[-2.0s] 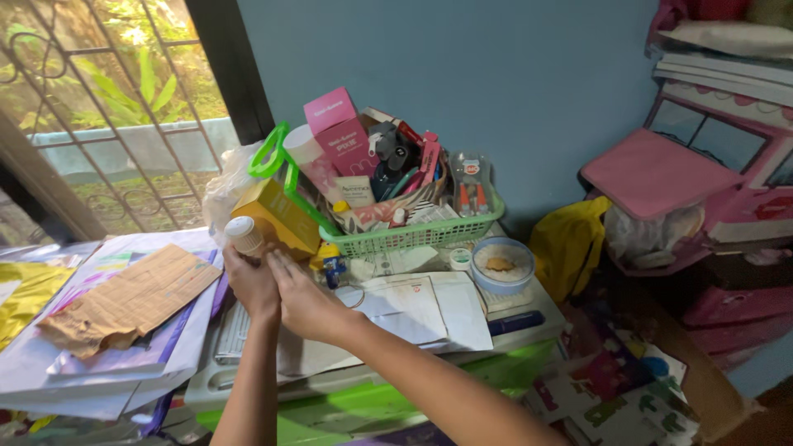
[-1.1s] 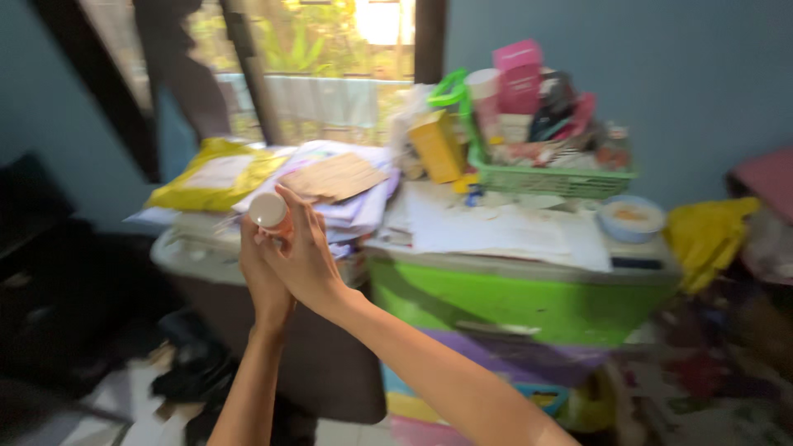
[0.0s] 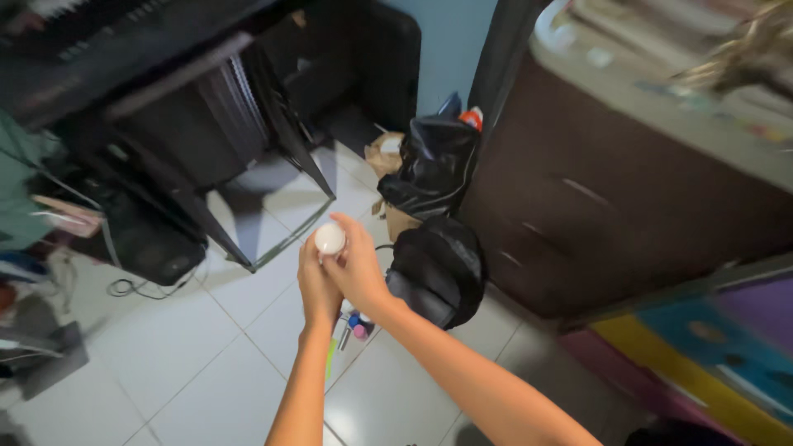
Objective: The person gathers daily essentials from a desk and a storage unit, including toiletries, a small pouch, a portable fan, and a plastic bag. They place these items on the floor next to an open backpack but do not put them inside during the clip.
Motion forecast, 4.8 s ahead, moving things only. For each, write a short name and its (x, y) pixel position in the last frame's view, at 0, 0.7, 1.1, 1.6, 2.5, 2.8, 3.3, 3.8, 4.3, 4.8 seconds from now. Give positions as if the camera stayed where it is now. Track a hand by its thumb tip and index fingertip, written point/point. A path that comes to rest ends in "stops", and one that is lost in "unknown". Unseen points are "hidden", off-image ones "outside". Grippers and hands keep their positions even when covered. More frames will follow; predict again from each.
small peach bottle with white cap: (331, 243) (375, 332) (369, 327) (373, 350) hidden hidden (374, 360) stops
left hand: (341, 254)/(328, 235) (380, 341)/(372, 334) (379, 332)/(373, 325) (381, 358)/(374, 354) (367, 352)/(359, 343) (365, 351)/(357, 342) (352, 359)/(344, 352) (304, 354)/(293, 341) (197, 417)/(183, 394) outside
right hand: (325, 256)/(333, 221) (370, 342)/(374, 327) (364, 335)/(368, 320) (372, 357)/(371, 345) (361, 360)/(355, 347) (358, 355)/(353, 343) (349, 362)/(343, 337) (319, 360)/(313, 334) (232, 411)/(220, 381) outside

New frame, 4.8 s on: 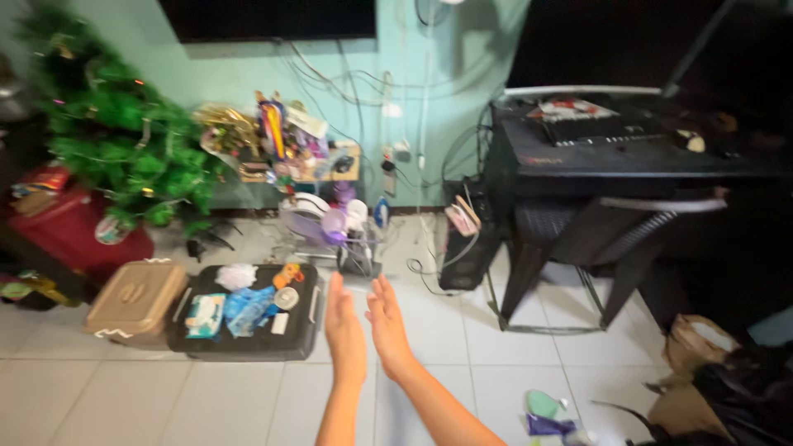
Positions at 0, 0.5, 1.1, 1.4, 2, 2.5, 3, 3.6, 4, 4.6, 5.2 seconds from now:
teal and white wipes pack: (206, 315) (206, 315) (206, 315) (206, 315) (206, 315) (256, 340) (248, 339) (235, 318) (293, 353) outside outside
left hand: (344, 296)/(337, 274) (197, 272)/(206, 257) (151, 246)/(146, 239) (163, 274)/(161, 263) (233, 325)/(233, 321) (276, 353)/(259, 350) (267, 352)/(254, 358) (259, 333)/(252, 332) (315, 360)/(319, 354) outside outside
right hand: (372, 298)/(381, 278) (284, 248)/(282, 243) (222, 226)/(230, 225) (209, 244)/(215, 242) (249, 337)/(262, 329) (272, 365)/(292, 364) (266, 357)/(280, 356) (259, 341)/(281, 341) (318, 372)/(342, 376) outside outside

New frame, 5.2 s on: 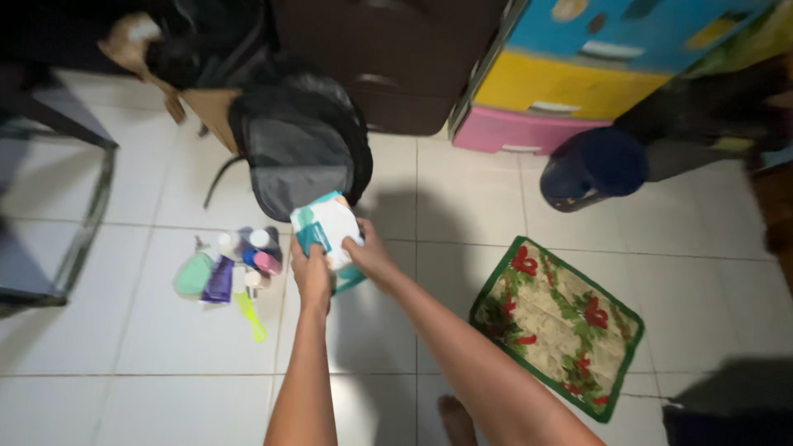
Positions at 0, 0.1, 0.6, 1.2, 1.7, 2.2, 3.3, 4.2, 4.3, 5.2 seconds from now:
teal and white wipes pack: (328, 238) (330, 235) (341, 239) (338, 229) (246, 259) stops
left hand: (315, 247)/(307, 230) (320, 236)/(307, 224) (334, 239)/(319, 235) (333, 230)/(309, 224) (239, 259)/(214, 241) outside outside outside outside outside
right hand: (343, 241)/(352, 222) (345, 236)/(352, 218) (349, 242)/(345, 218) (344, 228)/(358, 202) (259, 244)/(260, 212) outside outside outside outside outside

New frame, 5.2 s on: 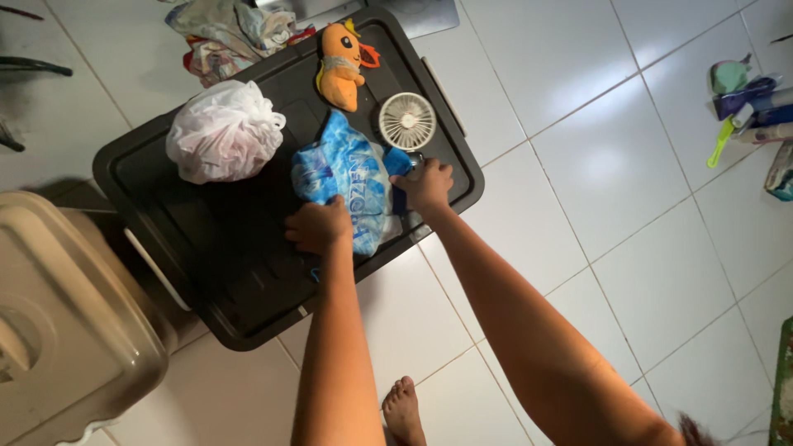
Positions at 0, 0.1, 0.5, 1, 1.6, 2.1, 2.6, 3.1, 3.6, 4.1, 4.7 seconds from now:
blue Frozen print bag: (348, 183) (351, 181) (355, 191) (365, 202) (605, 252) (783, 282) outside outside outside (719, 231) (681, 230)
white handheld fan: (411, 136) (417, 136) (417, 141) (481, 147) (781, 270) outside outside outside outside (742, 240) (716, 244)
left hand: (342, 198)/(319, 214) (344, 195)/(324, 204) (350, 204)/(331, 197) (354, 212)/(337, 193) (560, 244)/(538, 210) (747, 276)/(711, 251) outside outside outside/(786, 223) (709, 233)/(707, 226) (678, 235)/(665, 220)
right hand: (392, 180)/(428, 159) (394, 180)/(426, 166) (397, 176)/(411, 172) (450, 172)/(458, 172) (693, 277)/(695, 261) outside outside outside outside (716, 251)/(727, 253) (693, 253)/(708, 258)

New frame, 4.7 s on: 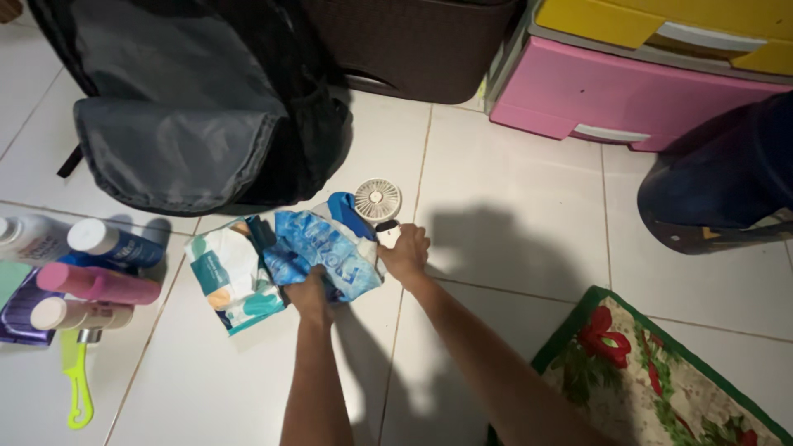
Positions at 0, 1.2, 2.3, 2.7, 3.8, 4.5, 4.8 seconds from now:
blue Frozen print bag: (322, 251) (310, 366) stops
left hand: (319, 265)/(297, 259) (297, 261)/(232, 241) unknown
right hand: (376, 247)/(402, 228) (304, 249)/(324, 186) unknown

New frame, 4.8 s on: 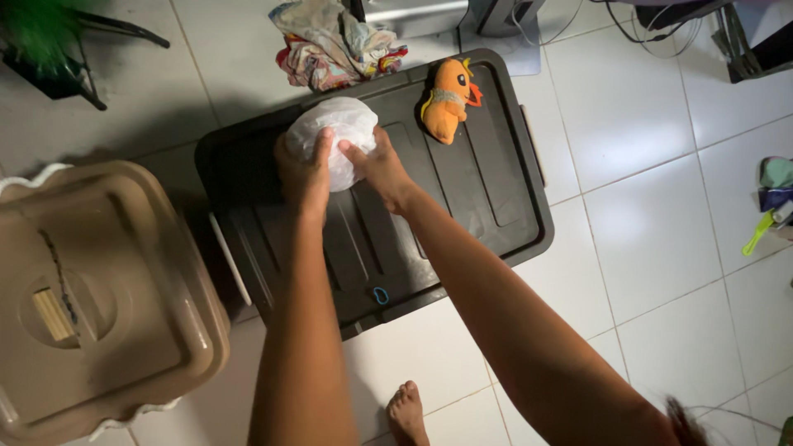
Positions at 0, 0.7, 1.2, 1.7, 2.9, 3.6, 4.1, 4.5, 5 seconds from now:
bundled white plastic bag: (332, 141) (413, 166) (638, 268) outside (726, 277) (699, 266) (731, 268) stops
left hand: (327, 133)/(286, 132) (388, 149)/(336, 142) (555, 220)/(497, 202) (752, 304)/(686, 278) (712, 267)/(684, 256) (684, 267)/(651, 249) (763, 280)/(743, 259) outside unknown
right hand: (342, 144)/(368, 129) (407, 159)/(413, 143) (582, 246)/(585, 218) (757, 332)/(765, 304) (719, 279)/(694, 276) (697, 278)/(704, 276) (741, 282)/(753, 271) outside outside

